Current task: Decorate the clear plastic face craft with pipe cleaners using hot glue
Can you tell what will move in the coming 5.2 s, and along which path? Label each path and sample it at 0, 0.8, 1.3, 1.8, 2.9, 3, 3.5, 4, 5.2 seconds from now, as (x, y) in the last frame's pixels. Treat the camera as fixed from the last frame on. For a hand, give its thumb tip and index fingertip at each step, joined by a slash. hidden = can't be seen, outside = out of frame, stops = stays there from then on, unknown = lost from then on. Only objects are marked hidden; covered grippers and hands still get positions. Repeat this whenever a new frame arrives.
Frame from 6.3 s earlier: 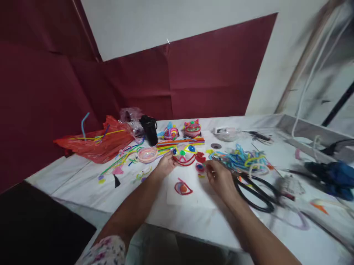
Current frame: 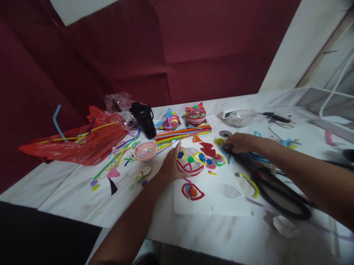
short yellow pipe cleaner piece: (212, 173) (212, 173) (206, 166) (199, 159) hidden hidden (199, 152) hidden hidden
left hand: (189, 175)/(182, 142) (190, 175)/(180, 140) (191, 175)/(182, 141) (190, 175)/(180, 141) (189, 174)/(177, 140) (188, 173)/(177, 140) (189, 175)/(179, 140) (189, 175)/(178, 141) (210, 184)/(207, 192)
right hand: (233, 149)/(231, 152) (231, 166)/(231, 173) (215, 173)/(215, 177) (205, 153)/(200, 156) (198, 152)/(191, 150) (199, 150)/(192, 149) (208, 152)/(203, 149) (202, 148)/(192, 151) (205, 178)/(209, 179)

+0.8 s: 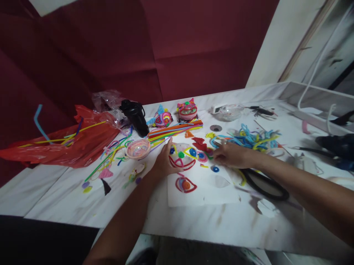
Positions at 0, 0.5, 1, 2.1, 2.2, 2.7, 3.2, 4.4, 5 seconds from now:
short yellow pipe cleaner piece: (204, 166) (197, 160) (190, 154) hidden hidden (190, 147) hidden hidden (201, 179)
left hand: (183, 169)/(172, 136) (184, 170)/(174, 138) (183, 170)/(172, 138) (182, 169)/(169, 136) (181, 168)/(169, 136) (182, 170)/(170, 136) (182, 170)/(170, 137) (200, 176)/(198, 184) (202, 180)/(205, 186)
right hand: (221, 159)/(221, 165) (206, 165)/(206, 169) (196, 147)/(192, 151) (189, 147)/(183, 145) (191, 145)/(184, 144) (199, 146)/(194, 143) (193, 142)/(183, 146) (195, 170)/(199, 171) (205, 173)/(205, 173)

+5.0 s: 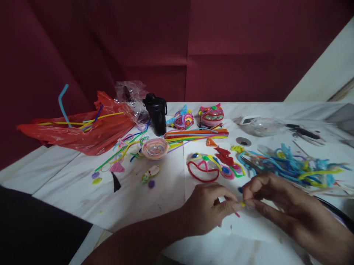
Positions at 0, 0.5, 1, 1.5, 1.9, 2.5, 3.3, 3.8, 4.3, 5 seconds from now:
short yellow pipe cleaner piece: (242, 205) (236, 179) (232, 159) (213, 158) (212, 156) (213, 156) (213, 157) (212, 157) (211, 157) hidden
left hand: (242, 207)/(243, 214) (234, 202)/(234, 208) (209, 174)/(198, 153) (209, 175)/(194, 146) (211, 174)/(194, 142) (210, 174)/(191, 143) stops
right hand: (249, 199)/(247, 198) (234, 199)/(238, 206) (230, 162)/(229, 163) (218, 152)/(210, 157) (217, 151)/(211, 151) (220, 153)/(214, 147) (219, 154)/(216, 145) (221, 154)/(215, 144) (217, 156)/(210, 147) (225, 161)/(214, 145)

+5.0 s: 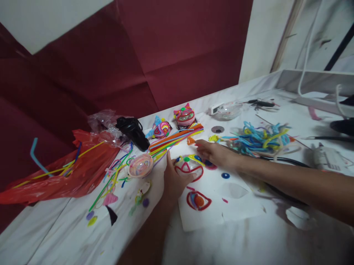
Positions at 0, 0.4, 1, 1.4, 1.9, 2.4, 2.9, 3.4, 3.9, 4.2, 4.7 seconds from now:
left hand: (194, 175)/(171, 150) (192, 174)/(166, 149) (197, 176)/(170, 148) (190, 170)/(180, 150) (192, 170)/(185, 152) (191, 169)/(185, 152) (190, 169)/(185, 151) (190, 168)/(186, 150) (192, 168)/(185, 149) (189, 166)/(183, 150) (188, 166)/(183, 151)
right hand: (205, 156)/(192, 144) (203, 157)/(195, 146) (200, 154)/(198, 146) (199, 158)/(198, 147) (198, 165)/(196, 152) (199, 164)/(196, 151) (198, 166)/(194, 151) (198, 172)/(190, 149) (196, 172)/(189, 149) (197, 168)/(190, 150) (199, 173)/(193, 156)

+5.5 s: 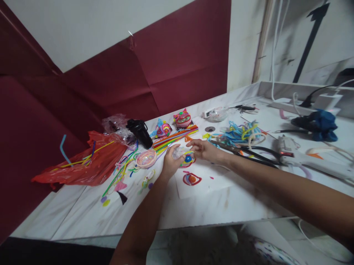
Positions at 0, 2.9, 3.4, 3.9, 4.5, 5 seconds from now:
clear plastic face craft: (185, 156) (177, 155) (179, 156) stops
white hot glue gun: (288, 147) hidden hidden (217, 163) (206, 160) (200, 162)
left hand: (183, 156)/(181, 146) (175, 153)/(172, 141) (175, 153)/(177, 145) (174, 153)/(177, 146) stops

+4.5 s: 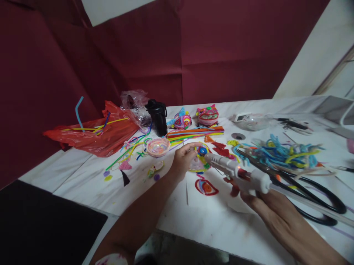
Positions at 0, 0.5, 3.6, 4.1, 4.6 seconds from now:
white hot glue gun: (239, 174) (232, 174) hidden hidden (231, 175)
left hand: (197, 153)/(202, 145) (197, 153)/(202, 146) (199, 159)/(204, 149) stops

